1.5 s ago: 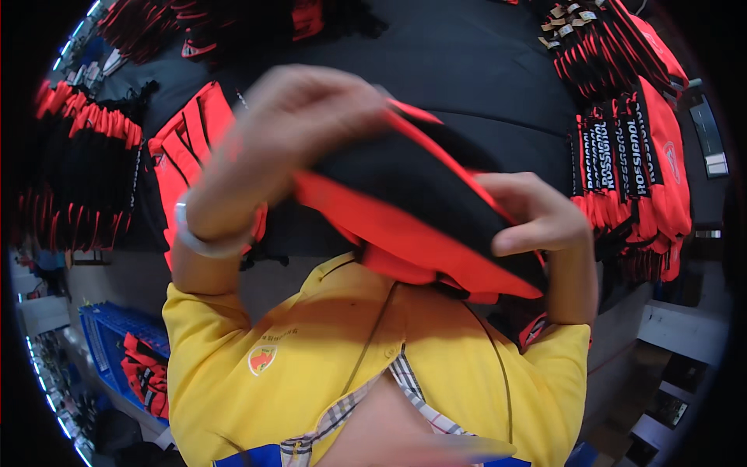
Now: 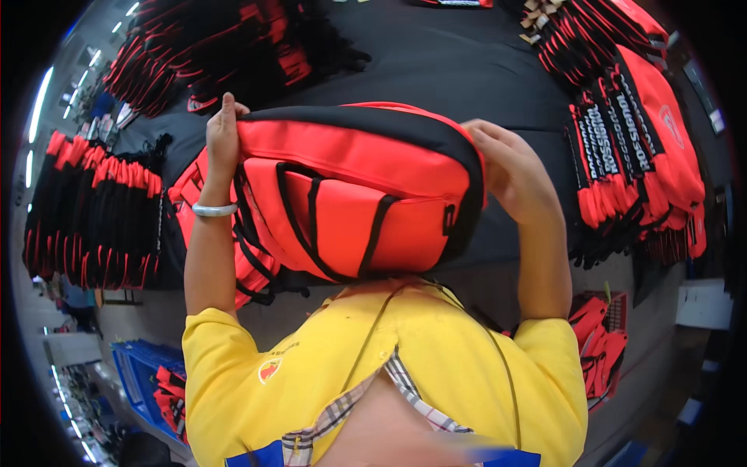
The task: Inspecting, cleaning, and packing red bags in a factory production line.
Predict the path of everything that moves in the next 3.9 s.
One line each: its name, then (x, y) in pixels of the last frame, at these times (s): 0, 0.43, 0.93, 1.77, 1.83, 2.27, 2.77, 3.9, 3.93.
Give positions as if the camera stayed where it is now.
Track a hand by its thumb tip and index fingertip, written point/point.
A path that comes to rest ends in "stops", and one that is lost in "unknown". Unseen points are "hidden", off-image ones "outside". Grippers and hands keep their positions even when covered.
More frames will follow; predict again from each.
red and black backpack: (356, 193) (380, 178) (360, 175) (410, 163) (417, 173) (428, 198) (403, 156) (349, 204) (351, 202)
left hand: (226, 95)/(246, 117) (312, 188)/(272, 130) (254, 154)/(249, 120) (418, 209)/(407, 191) (435, 223)/(430, 204) (399, 265)/(395, 263) (356, 198)/(314, 142) (340, 152)/(347, 146) (338, 150)/(348, 148)
right hand: (473, 130)/(460, 136) (502, 132)/(484, 131) (476, 108)/(435, 101) (542, 134)/(540, 156) (548, 157)/(544, 175) (551, 218)/(534, 228) (553, 93)/(537, 119) (373, 245)/(364, 228) (372, 257)/(367, 244)

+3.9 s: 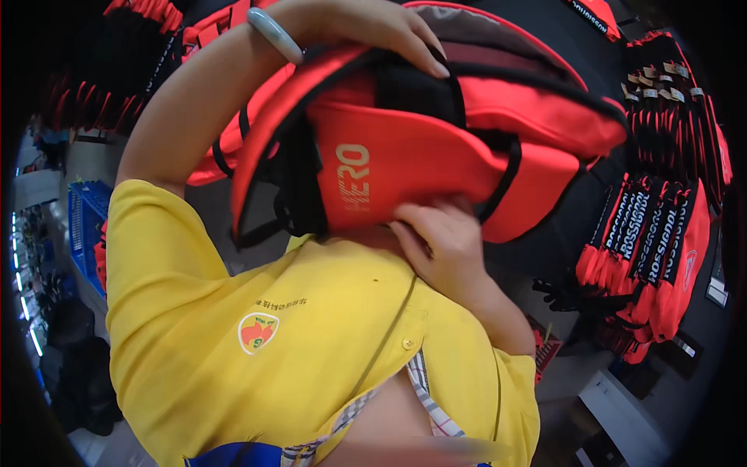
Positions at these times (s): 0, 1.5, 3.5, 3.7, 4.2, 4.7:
red and black backpack: (420, 140) (430, 144) (528, 3) (502, 25) (504, 99) (528, 129)
left hand: (444, 75)/(445, 76) (454, 105)/(456, 80) outside (420, 27)/(400, 19) (433, 33)/(474, 60) (451, 55)/(497, 79)
right hand: (408, 214)/(413, 199) (446, 200)/(505, 179) unknown

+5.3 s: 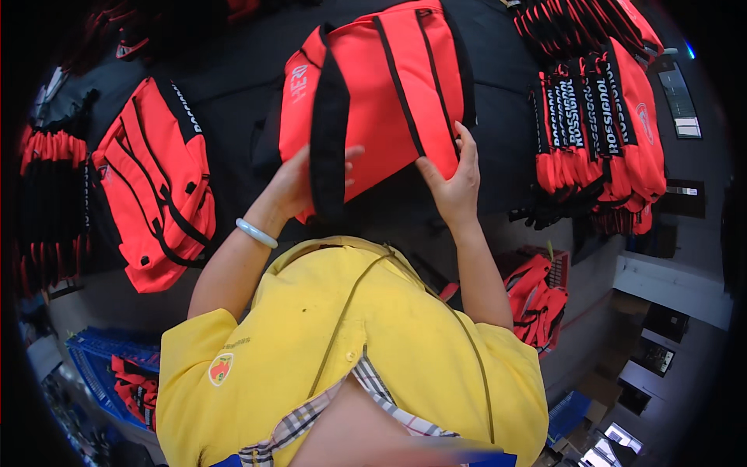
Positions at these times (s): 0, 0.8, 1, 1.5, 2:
red and black backpack: (373, 105) (366, 126) (342, 115) (331, 129) (332, 125)
left hand: (313, 133)/(348, 138) (325, 179)/(325, 185) (312, 160)/(296, 149) (283, 217)/(282, 214) (281, 178)/(281, 149)
right hand: (420, 156)/(462, 125) (449, 158)/(462, 130) (435, 149)/(434, 140) (406, 191)/(408, 197) (404, 160)/(401, 141)

